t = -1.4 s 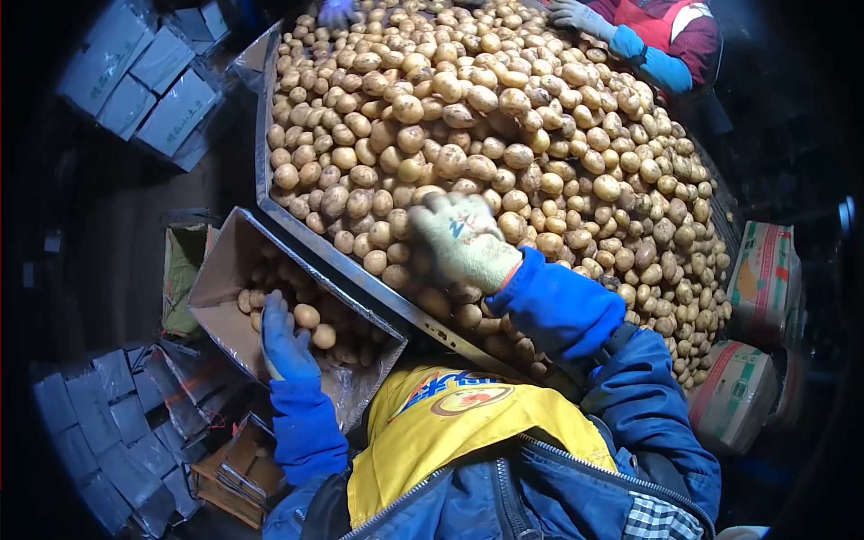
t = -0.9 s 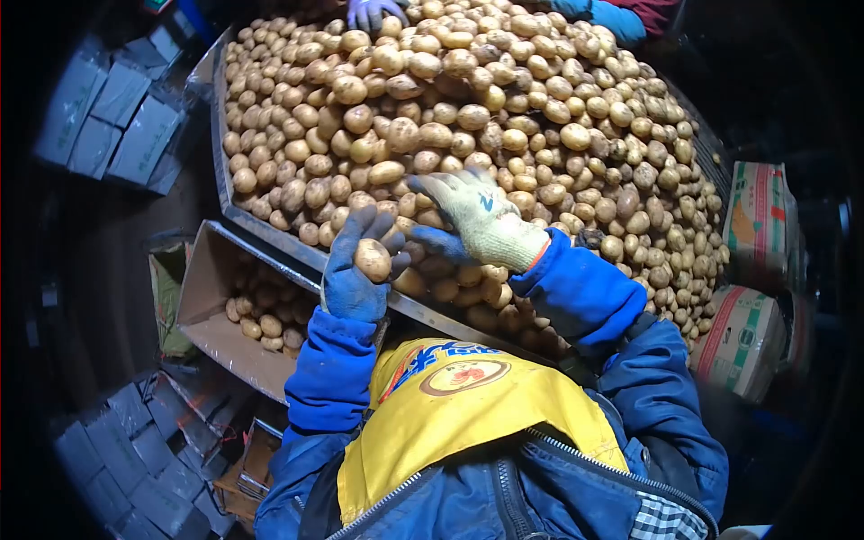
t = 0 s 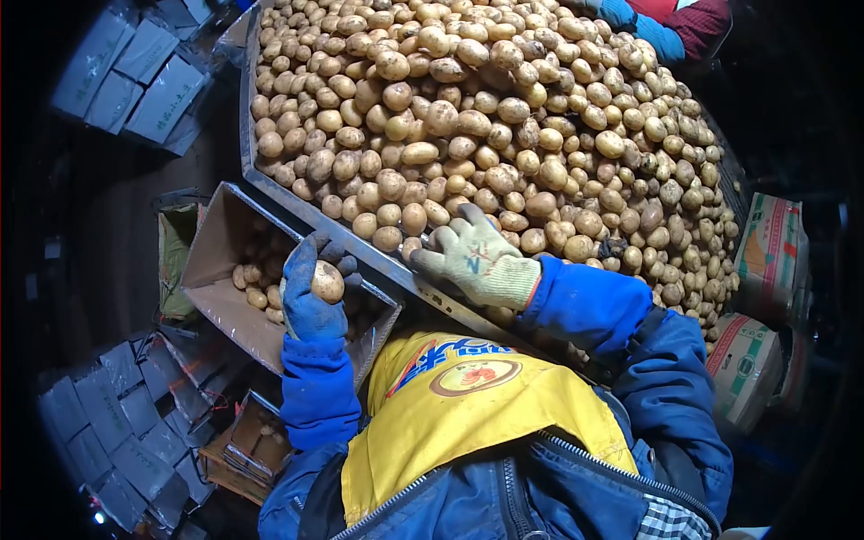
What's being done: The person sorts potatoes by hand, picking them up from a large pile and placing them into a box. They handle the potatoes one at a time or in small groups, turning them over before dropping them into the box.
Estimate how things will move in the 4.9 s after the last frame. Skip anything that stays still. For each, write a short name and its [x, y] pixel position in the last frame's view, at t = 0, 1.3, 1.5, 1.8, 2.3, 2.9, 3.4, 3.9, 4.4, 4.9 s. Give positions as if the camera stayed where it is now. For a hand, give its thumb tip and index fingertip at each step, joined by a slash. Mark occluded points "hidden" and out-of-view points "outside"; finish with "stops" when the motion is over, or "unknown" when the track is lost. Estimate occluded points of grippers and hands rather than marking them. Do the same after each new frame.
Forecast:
round yellow potato: [325, 282] [296, 297] [287, 302] [277, 297] [277, 297] [277, 297] hidden hidden hidden hidden
long yellow potato: hidden [261, 283] [247, 304] [218, 348] [266, 442] hidden hidden hidden hidden hidden
left hand: [301, 245]/[320, 231] [236, 273]/[277, 255] [218, 299]/[252, 281] [196, 354]/[214, 324] [249, 447]/[249, 439] [192, 325]/[180, 321] [424, 230]/[414, 202] [458, 230]/[449, 202] [485, 218]/[484, 211] [496, 223]/[501, 220]
right hand: [445, 268]/[424, 255] [524, 206]/[527, 176] [524, 218]/[526, 189] [497, 230]/[492, 202] [469, 247]/[460, 219] [544, 258]/[539, 228] [661, 235]/[668, 208] [537, 257]/[535, 243] [528, 246]/[540, 239] [516, 276]/[519, 249]

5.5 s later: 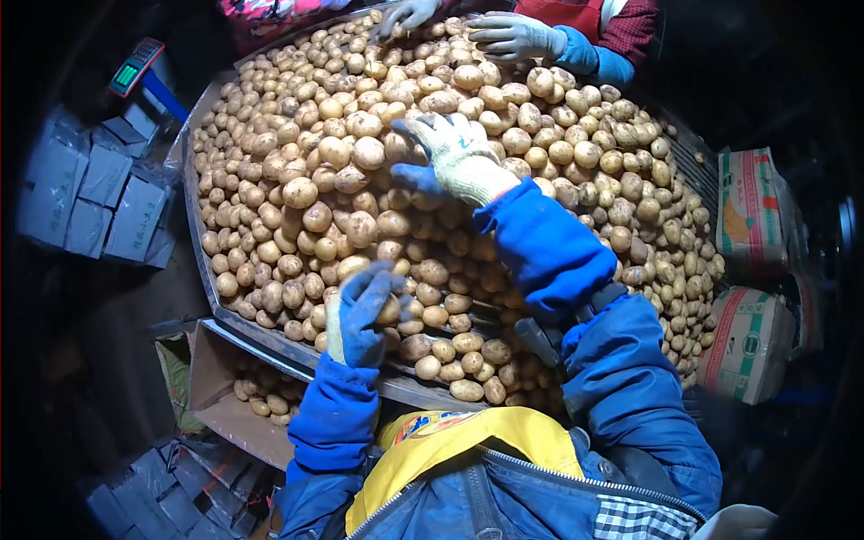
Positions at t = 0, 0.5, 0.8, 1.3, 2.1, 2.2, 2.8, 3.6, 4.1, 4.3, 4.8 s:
pair of yellow potatoes: hidden hidden hidden hidden [430, 201] [412, 228] [289, 383] hidden hidden hidden hidden
oval tan potato: hidden hidden hidden hidden [500, 177] [501, 177] [303, 355] hidden hidden hidden hidden
left hand: [381, 277]/[393, 268] [442, 293]/[460, 246] [443, 339]/[462, 303] [443, 223]/[442, 178] [429, 201]/[429, 182] [386, 198]/[424, 192] [253, 367]/[279, 346] [321, 318]/[302, 298] [359, 308]/[344, 284] [389, 297]/[386, 275] [378, 267]/[414, 266]
right hand: [402, 174]/[402, 127] [475, 276]/[472, 230] [515, 300]/[512, 260] [514, 235]/[525, 218] [500, 196]/[501, 161] [493, 196]/[502, 161] [300, 379]/[297, 335] [506, 293]/[504, 267] [461, 194]/[463, 157] [459, 230]/[465, 198] [478, 165]/[504, 122]

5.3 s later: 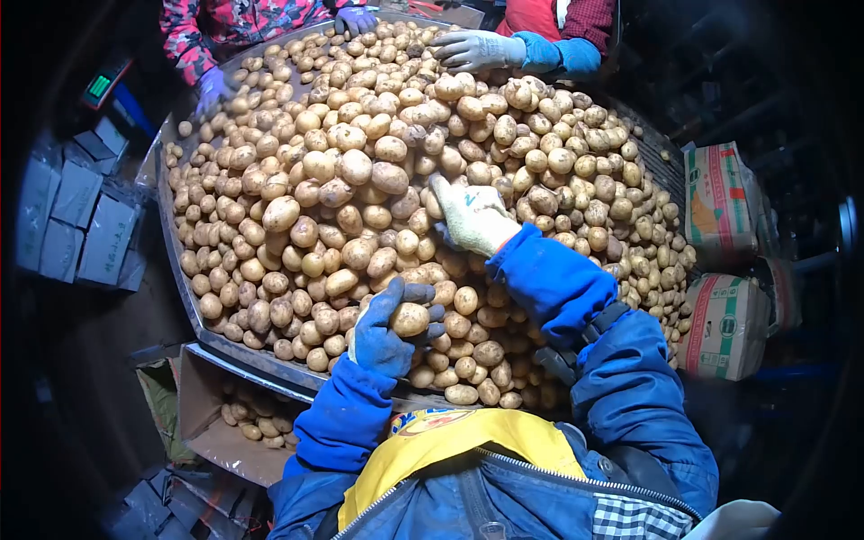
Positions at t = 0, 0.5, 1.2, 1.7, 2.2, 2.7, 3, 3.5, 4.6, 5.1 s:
round tan potato: [409, 320] [398, 348] [376, 349] [369, 348] [326, 375] [326, 378] [322, 384] [321, 393] hidden hidden
oval tan potato: [433, 202] [405, 310] [351, 317] [337, 315] [297, 344] [300, 345] [295, 350] [296, 360] hidden hidden
large brownish potato: hidden hidden [429, 233] [386, 321] [339, 349] [339, 354] [335, 362] [334, 371] hidden hidden
left hand: [388, 281]/[423, 292] [384, 305]/[413, 290] [323, 311]/[373, 286] [305, 311]/[360, 283] [266, 343]/[314, 312] [269, 346]/[317, 318] [263, 350]/[313, 323] [261, 361]/[311, 335] [273, 353]/[284, 326] [292, 330]/[308, 314]
right hand: [441, 220]/[441, 185] [406, 261]/[414, 226] [413, 254]/[421, 223] [398, 207]/[400, 163] [499, 233]/[503, 206] [330, 215]/[311, 180] [404, 229]/[391, 203] [381, 223]/[375, 196] [300, 279]/[298, 241] [354, 229]/[361, 208]

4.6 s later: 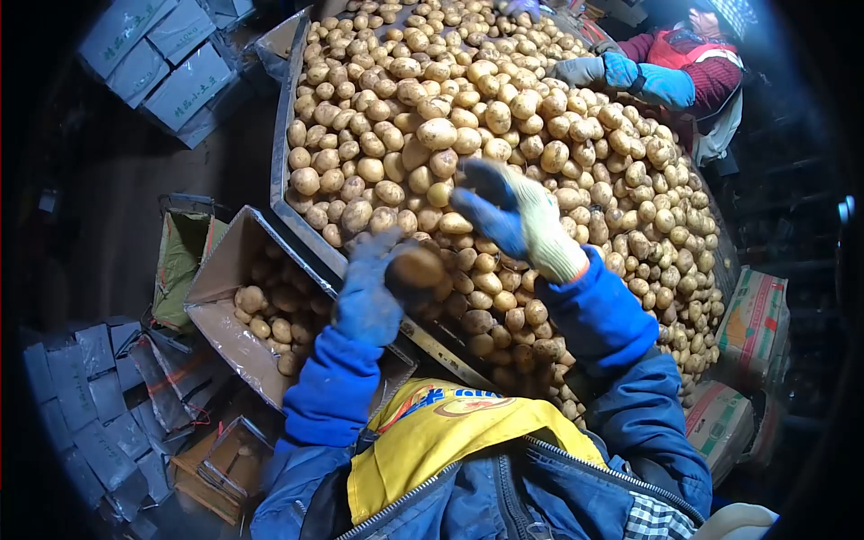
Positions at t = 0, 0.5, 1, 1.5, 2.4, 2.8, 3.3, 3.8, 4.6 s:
large yellow potato: [416, 270] [414, 281] [438, 306] hidden hidden hidden hidden hidden hidden
oval speckled potato: hidden hidden hidden hidden hidden hidden [542, 242] [556, 235] [496, 275]
left hand: [369, 254]/[390, 235] [406, 241]/[421, 236] [398, 249]/[438, 235] [316, 273]/[285, 255] [503, 277]/[497, 239] [509, 266]/[500, 231] [522, 274]/[515, 240] [527, 254]/[530, 221] [502, 248]/[515, 248]
right hand: [458, 196]/[465, 164] [500, 184]/[511, 170] [470, 270]/[476, 216] [496, 254]/[510, 224] [591, 242]/[600, 213] [541, 254]/[540, 218] [556, 252]/[550, 236] [565, 230]/[570, 203] [539, 228]/[542, 200]

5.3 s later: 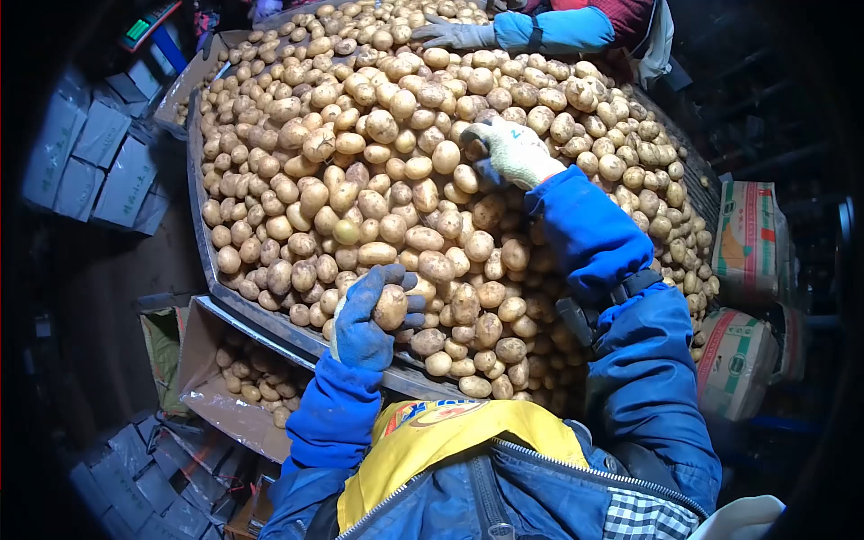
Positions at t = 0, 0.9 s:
oval speckled potato: [390, 308] [415, 313]
left hand: [374, 275]/[402, 275] [409, 278]/[431, 271]
right hand: [482, 164]/[471, 137] [483, 209]/[485, 207]

